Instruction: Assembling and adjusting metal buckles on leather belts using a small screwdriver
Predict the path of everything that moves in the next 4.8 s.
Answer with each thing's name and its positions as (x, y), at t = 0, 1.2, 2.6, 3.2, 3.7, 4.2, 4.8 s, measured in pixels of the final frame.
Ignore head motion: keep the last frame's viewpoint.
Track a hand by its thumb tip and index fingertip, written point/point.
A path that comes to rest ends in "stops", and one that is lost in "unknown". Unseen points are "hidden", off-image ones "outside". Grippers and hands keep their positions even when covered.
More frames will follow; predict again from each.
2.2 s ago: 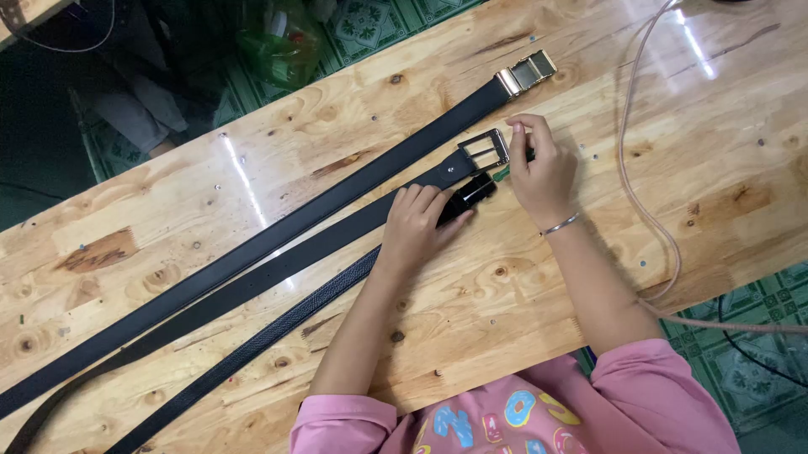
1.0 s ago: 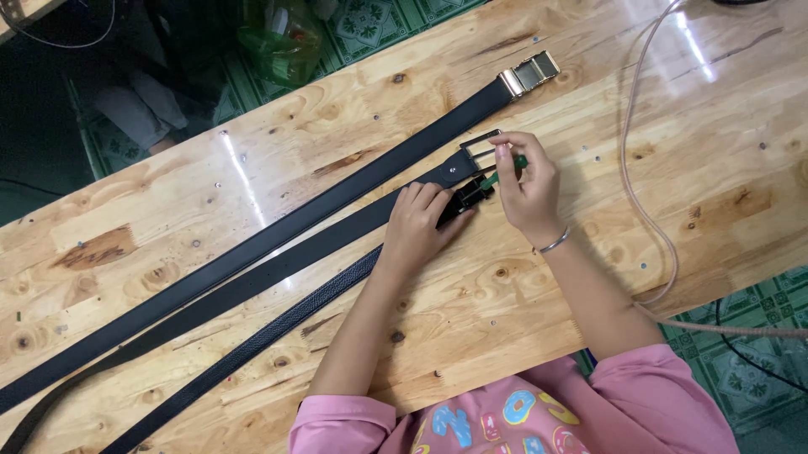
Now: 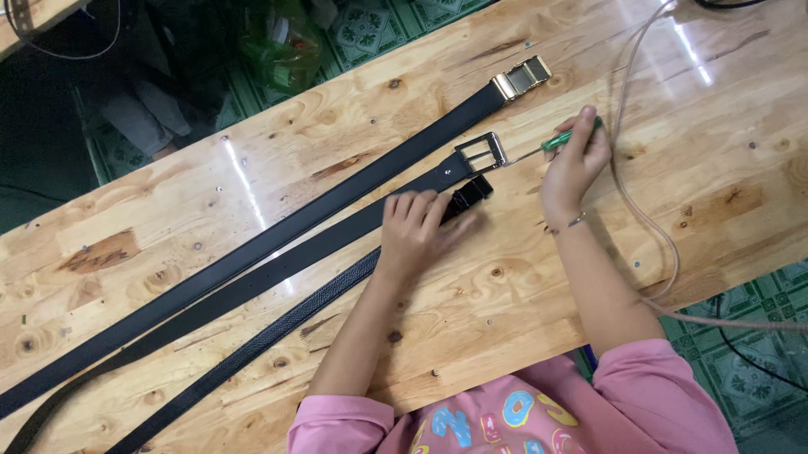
green-handled screwdriver: (553, 143) (556, 95) (573, 88) (560, 93) (556, 95) (552, 97) (560, 92)
left hand: (472, 217)/(448, 197) (470, 209)/(463, 199) (469, 214)/(468, 202) (466, 215)/(467, 204) stops
right hand: (592, 112)/(563, 135) (569, 99)/(563, 87) (580, 98)/(579, 84) (572, 99)/(567, 88) (572, 99)/(563, 91) (570, 98)/(561, 93) (575, 100)/(569, 91)

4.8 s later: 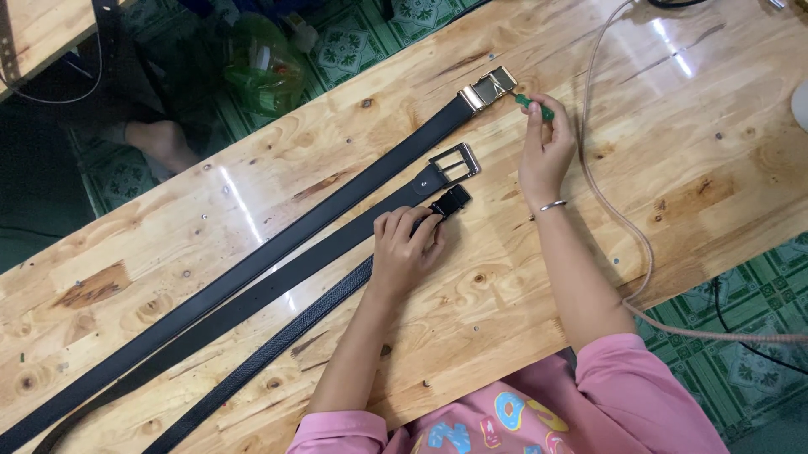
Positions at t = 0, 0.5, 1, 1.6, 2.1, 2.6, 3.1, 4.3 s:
green-handled screwdriver: (521, 100) (521, 98) (526, 96) (525, 94) (524, 99) (518, 102) (523, 99) (516, 115)
black leather belt with gold buckle: (258, 264) (258, 264) (258, 264) (258, 264) (258, 264) (258, 264) (258, 264) (273, 253)
left hand: (440, 222)/(439, 219) (440, 223)/(437, 219) (439, 224)/(438, 220) (439, 224)/(438, 220) (441, 224)/(438, 220) (440, 225)/(440, 221) (434, 212)/(434, 199) (477, 117)/(463, 90)

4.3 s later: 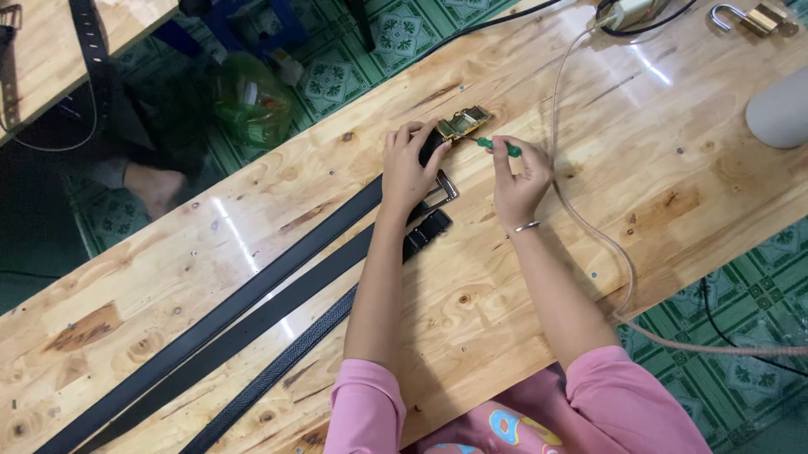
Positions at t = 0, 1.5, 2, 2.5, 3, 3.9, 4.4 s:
green-handled screwdriver: (485, 143) (469, 149) (472, 156) (474, 159) (477, 161) (492, 150) (508, 136)
left hand: (450, 145)/(436, 120) (450, 147)/(438, 113) (458, 153)/(441, 122) (458, 159)/(444, 126) (463, 158)/(446, 124) (455, 147)/(438, 110) (465, 155)/(465, 130)
right hand: (497, 137)/(496, 139) (471, 157)/(467, 142) (480, 138)/(460, 161) (486, 141)/(463, 164) (490, 145)/(468, 161) (504, 137)/(486, 153) (478, 131)/(496, 140)

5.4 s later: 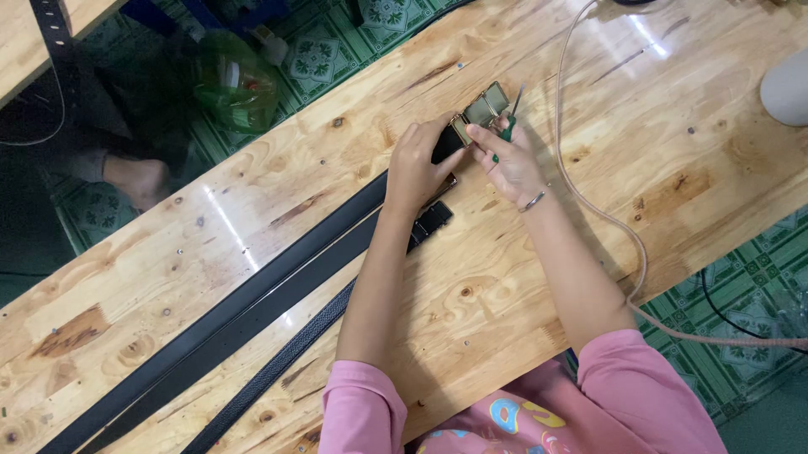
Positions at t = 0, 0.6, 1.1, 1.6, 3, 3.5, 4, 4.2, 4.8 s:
green-handled screwdriver: (510, 124) (508, 122) (510, 118) (490, 160) (488, 132) (484, 130) (480, 138) stops
left hand: (466, 150)/(456, 112) (463, 142)/(453, 101) (456, 127)/(431, 91) (452, 124)/(427, 90) (453, 125)/(428, 91) (448, 124)/(423, 92) (448, 124)/(430, 91) (452, 127)/(435, 93) (449, 129)/(429, 89)
right hand: (468, 127)/(483, 115) (474, 119)/(494, 123) (510, 118)/(525, 83) (482, 155)/(472, 143) (502, 129)/(501, 127) (493, 129)/(495, 131) (482, 135)/(477, 126) (499, 126)/(468, 159) (495, 126)/(472, 163)

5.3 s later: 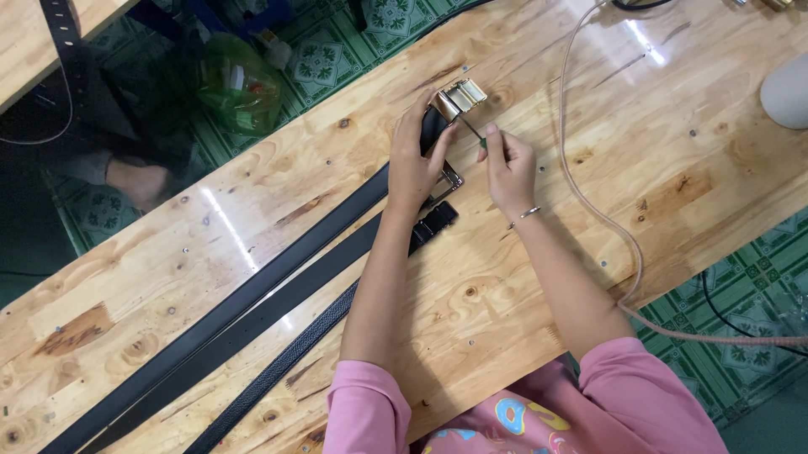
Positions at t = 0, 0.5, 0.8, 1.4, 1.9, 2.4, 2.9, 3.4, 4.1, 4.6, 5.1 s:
green-handled screwdriver: (482, 141) (525, 118) (529, 118) (526, 118) (517, 116) (528, 116) (529, 118) (529, 123) (534, 116) (566, 114) (632, 134)
black leather belt with gold buckle: (259, 285) (263, 279) (266, 281) (268, 279) (265, 283) (271, 277) (274, 276) (268, 286) stops
left hand: (457, 126)/(433, 86) (471, 138)/(466, 110) (473, 142)/(469, 115) (471, 144)/(469, 115) (478, 148)/(456, 121) (482, 154)/(460, 128) (483, 155)/(461, 126) (476, 144)/(454, 127) (476, 147)/(451, 125) (475, 140)/(450, 112) (467, 138)/(447, 115)
right hand: (492, 127)/(481, 159) (494, 120)/(504, 125) (491, 111)/(511, 118) (498, 114)/(513, 125) (494, 116)/(504, 127) (489, 107)/(509, 125) (487, 116)/(505, 131) (527, 107)/(524, 124) (500, 107)/(514, 117) (534, 108)/(536, 109) (642, 120)/(646, 106)

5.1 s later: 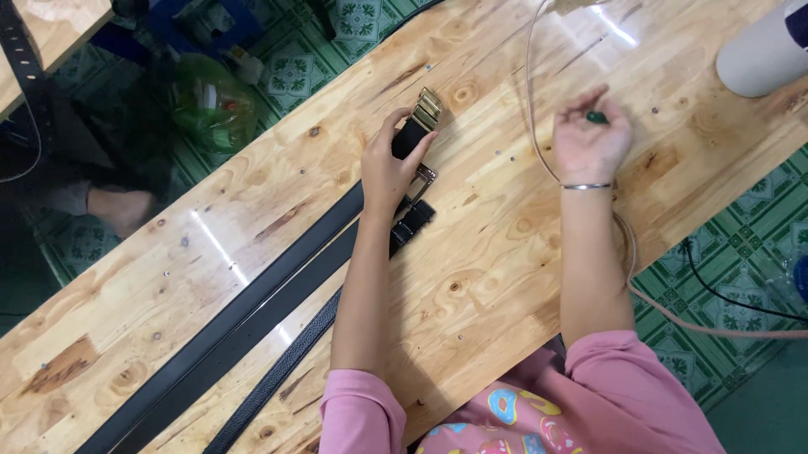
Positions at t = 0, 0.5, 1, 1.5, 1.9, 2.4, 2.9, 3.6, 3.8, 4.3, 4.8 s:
green-handled screwdriver: (596, 117) (624, 128) (551, 108) (514, 96) stops
black leather belt with gold buckle: (245, 300) (242, 303) (241, 303) (235, 307) (230, 313) (227, 316) (203, 339) (216, 326) (219, 325) (229, 317) (223, 321)
left hand: (433, 135)/(412, 114) (435, 139)/(413, 112) (436, 142)/(414, 109) (432, 138)/(407, 111) (409, 132)/(374, 107) (404, 140)/(373, 110) (295, 154)/(327, 131) (409, 137)/(390, 129) (411, 139)/(396, 95) (423, 150)/(403, 95) (421, 153)/(400, 96)
right hand: (603, 103)/(606, 88) (626, 115)/(621, 110) (531, 104)/(540, 102) (494, 116)/(500, 101) (489, 116)/(491, 102) (487, 113)/(488, 105) (491, 110)/(490, 103) (491, 110)/(490, 104) (490, 110)/(490, 105) (488, 111)/(488, 105) (498, 107)/(498, 101)

